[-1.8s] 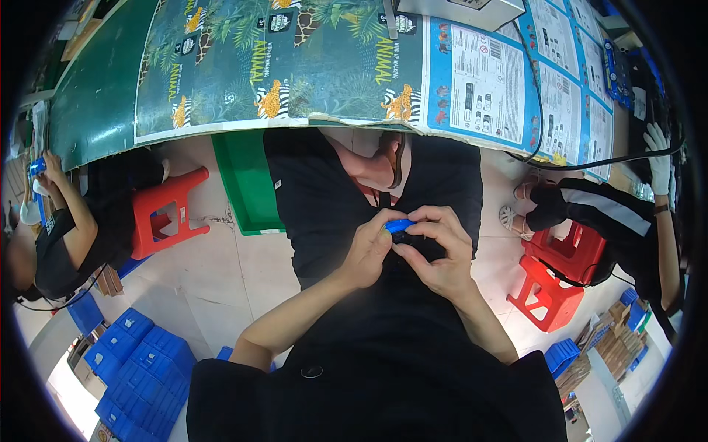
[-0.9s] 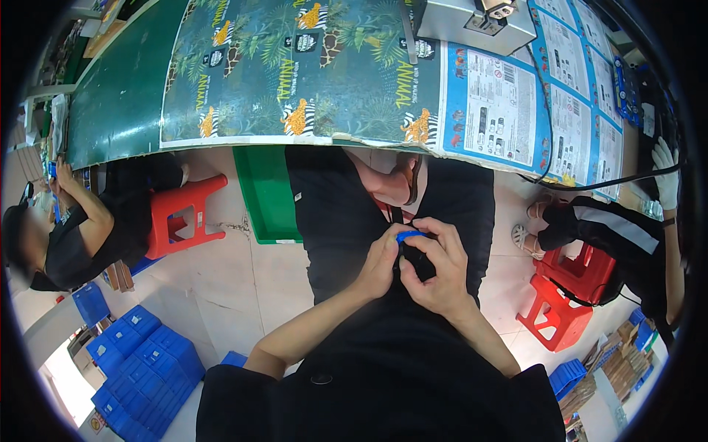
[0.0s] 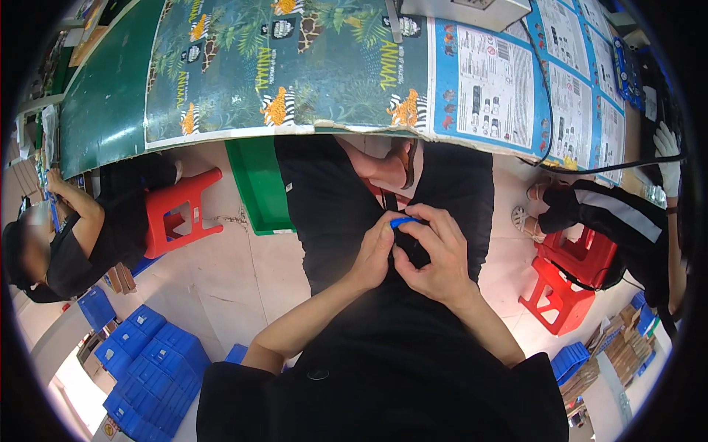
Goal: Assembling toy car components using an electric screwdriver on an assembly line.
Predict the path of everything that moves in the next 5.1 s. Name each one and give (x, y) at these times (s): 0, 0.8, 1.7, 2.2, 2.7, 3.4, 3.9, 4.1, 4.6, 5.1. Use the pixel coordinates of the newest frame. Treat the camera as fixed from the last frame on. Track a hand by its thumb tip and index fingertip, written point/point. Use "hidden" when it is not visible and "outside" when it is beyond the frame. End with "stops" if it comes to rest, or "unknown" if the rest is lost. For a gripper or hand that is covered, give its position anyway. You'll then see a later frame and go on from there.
blue toy car body: (400, 224) (399, 231) (415, 229) (429, 235) (425, 246) (411, 237) (393, 218) stops
black toy car chassis plate: (409, 243) (406, 243) (423, 241) (438, 245) (433, 254) (423, 241) (398, 221) stops
left hand: (388, 226)/(409, 224) (376, 220)/(408, 212) (406, 244)/(415, 225) (426, 239)/(421, 229) (408, 211)/(425, 251) (395, 201)/(431, 232) (346, 196)/(411, 206) (342, 207)/(412, 208) (362, 216)/(416, 208) (397, 227)/(413, 205)
right hand: (405, 248)/(407, 228) (396, 238)/(422, 213) (404, 243)/(433, 225) (419, 245)/(448, 232) (416, 257)/(435, 255) (419, 249)/(439, 231) (397, 261)/(429, 239) (396, 254)/(424, 231) (402, 257)/(426, 234) (406, 254)/(425, 239)

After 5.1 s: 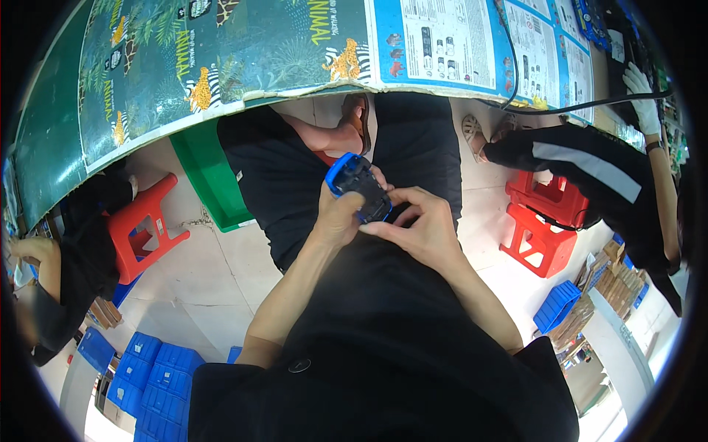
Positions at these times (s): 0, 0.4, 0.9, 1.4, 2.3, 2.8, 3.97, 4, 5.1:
blue toy car body: (354, 186) (363, 184) (354, 172) (314, 163) (260, 117) (280, 128) (331, 167) (331, 167) (340, 159)
black toy car chassis plate: (364, 190) (370, 191) (361, 180) (332, 166) outside stops
metal axle with black wheels: hidden hidden hidden hidden (229, 85) (262, 98) (316, 130) (317, 130) (324, 123)
left hand: (358, 196)/(373, 170) (382, 199)/(378, 173) (368, 175)/(367, 153) (292, 183)/(335, 129) (157, 151)/(275, 58) (188, 150)/(307, 76) (351, 155)/(353, 133) (351, 154)/(354, 133) (334, 132)/(356, 124)
right hand: (374, 224)/(392, 203) (395, 203)/(396, 205) (389, 185)/(394, 190) (349, 210)/(382, 173) (324, 17)/outside (328, 76)/(329, 31) (397, 143)/(396, 122) (398, 144)/(397, 124) (401, 159)/(398, 147)

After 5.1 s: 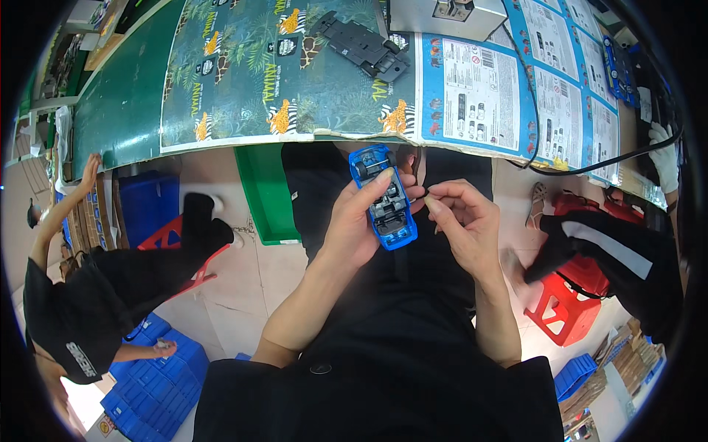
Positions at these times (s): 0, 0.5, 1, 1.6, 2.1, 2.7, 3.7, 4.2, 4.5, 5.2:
blue toy car body: (383, 197) (380, 195) (379, 195) (383, 195) (403, 251) (412, 250) (419, 250) (424, 250) (424, 248) (419, 241)
metal axle with black wheels: (375, 165) (370, 166) (371, 164) (377, 166) (413, 247) (445, 268) (429, 278) (435, 280) (434, 276) (431, 267)
metal axle with black wheels: (427, 197) (420, 196) (416, 204) (397, 225) hidden hidden hidden hidden hidden hidden
left hand: (381, 174)/(401, 170) (340, 164)/(394, 160) (375, 174)/(391, 165) (384, 177)/(393, 164) (414, 254)/(416, 234) (423, 264)/(420, 236) (427, 261)/(426, 237) (430, 261)/(428, 238) (426, 260)/(425, 234) (422, 252)/(420, 234)
right hand: (432, 204)/(431, 194) (427, 207)/(425, 198) (418, 210)/(418, 202) (405, 227)/(406, 212) (434, 237)/(438, 223) (441, 269)/(444, 263) (432, 277)/(439, 275) (434, 278)/(443, 278) (434, 275)/(442, 276) (433, 270)/(438, 269)

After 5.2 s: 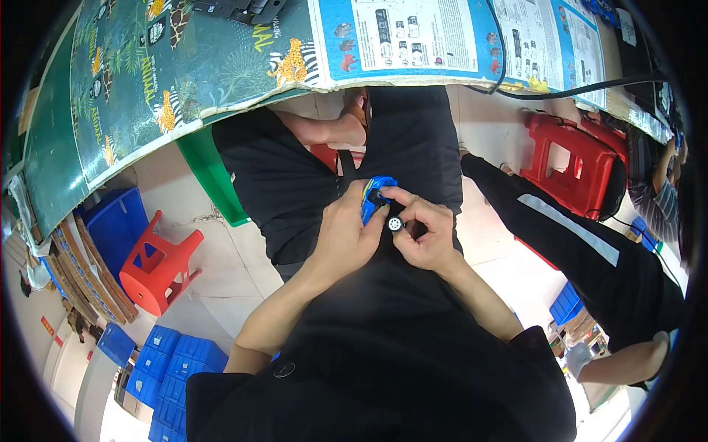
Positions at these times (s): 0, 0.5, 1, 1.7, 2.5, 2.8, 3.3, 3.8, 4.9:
blue toy car body: (376, 197) (353, 206) (347, 194) (350, 197) (319, 187) (320, 188) (258, 187) (260, 170) (285, 164)
black toy car chassis plate: (243, 8) (243, 8) (243, 8) (243, 8) outside outside (274, 41) (252, 98) (265, 107)
metal axle with black wheels: (396, 224) (401, 194) hidden hidden hidden hidden hidden (378, 121) (251, 156)
metal axle with black wheels: hidden hidden hidden (354, 221) (331, 216) (332, 216) (281, 233) (285, 206) hidden
left hand: (381, 209)/(376, 189) (365, 193)/(366, 183) (351, 176)/(355, 166) (357, 181)/(360, 167) (315, 168)/(323, 155) (315, 168)/(325, 155) (243, 180)/(271, 99) (262, 159)/(257, 109) (302, 159)/(284, 119)
right hand: (400, 227)/(405, 226) (408, 201)/(409, 197) (359, 224)/(356, 218) (371, 66)/(370, 41) (255, 14)/outside (258, 16)/outside (320, 10)/(318, 14) (369, 148)/(386, 98) (254, 174)/(259, 81)

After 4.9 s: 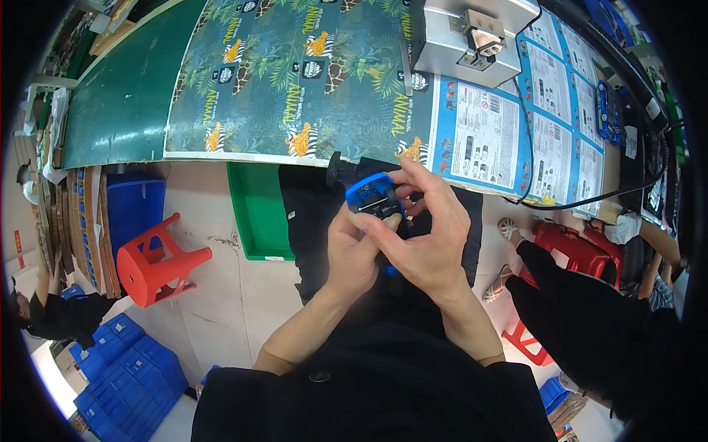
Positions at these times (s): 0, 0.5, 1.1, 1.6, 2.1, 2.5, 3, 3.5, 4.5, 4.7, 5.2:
blue toy car body: (378, 219) (379, 225) (381, 232) (377, 249) (375, 232) (374, 231) (370, 230) (369, 229) (381, 241) (383, 242) (392, 254)
black toy car chassis plate: (371, 172) (375, 173) (384, 179) (413, 194) (405, 220) (384, 235) (376, 236) (375, 237) (383, 242) (385, 243) (394, 256)
metal axle with black wheels: (376, 204) (373, 204) (376, 206) (374, 222) (364, 206) (365, 204) (363, 208) (359, 202) (370, 216) (375, 219) (391, 235)
metal axle with black wheels: hidden (389, 258) (392, 260) (381, 280) (387, 259) (387, 259) (387, 259) (388, 259) hidden hidden hidden
left hand: (394, 219)/(386, 187) (390, 224)/(384, 193) (393, 227)/(390, 193) (390, 247)/(394, 210) (320, 212)/(375, 190) (316, 219)/(373, 189) (330, 220)/(371, 192) (372, 221)/(375, 195) (387, 226)/(387, 200) (392, 229)/(393, 207) (406, 246)/(407, 225)
right hand: (367, 217)/(404, 160) (397, 205)/(408, 183) (433, 190)/(444, 175) (434, 207)/(433, 204) (424, 248)/(433, 246) (404, 260)/(410, 262) (375, 273)/(384, 266) (385, 288)/(413, 253) (395, 268)/(397, 247) (396, 269)/(398, 249) (425, 246)/(432, 231)

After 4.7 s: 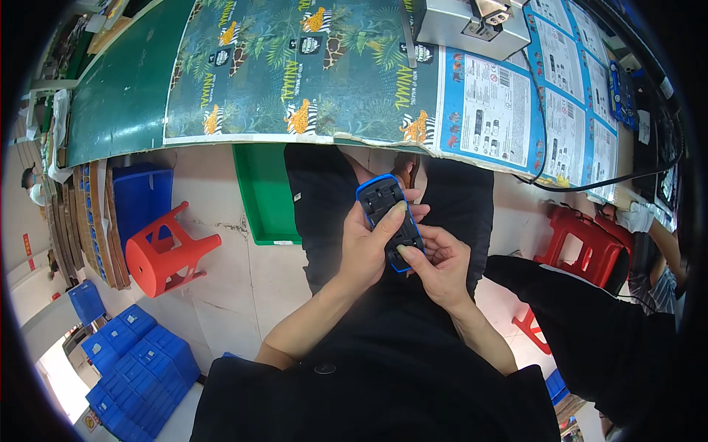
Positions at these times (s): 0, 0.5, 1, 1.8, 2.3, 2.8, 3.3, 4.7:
blue toy car body: (391, 223) (399, 236) (416, 248) (419, 255) (416, 255) (407, 253) (412, 253) (397, 220)
black toy car chassis plate: (392, 224) (401, 238) (418, 251) (420, 258) (417, 257) (408, 256) (414, 257) (398, 223)
metal axle with black wheels: (382, 199) (398, 216) hidden hidden hidden hidden hidden hidden
left hand: (399, 209)/(400, 186) (414, 227)/(415, 205) (430, 259)/(429, 233) (431, 262)/(429, 242) (428, 252)/(427, 232) (420, 257)/(418, 235) (417, 255)/(419, 235) (398, 194)/(411, 183)
right hand: (404, 252)/(406, 230) (434, 227)/(441, 212) (407, 240)/(402, 222) (418, 245)/(410, 232) (416, 228)/(405, 217) (410, 235)/(399, 228) (412, 233)/(404, 227) unknown

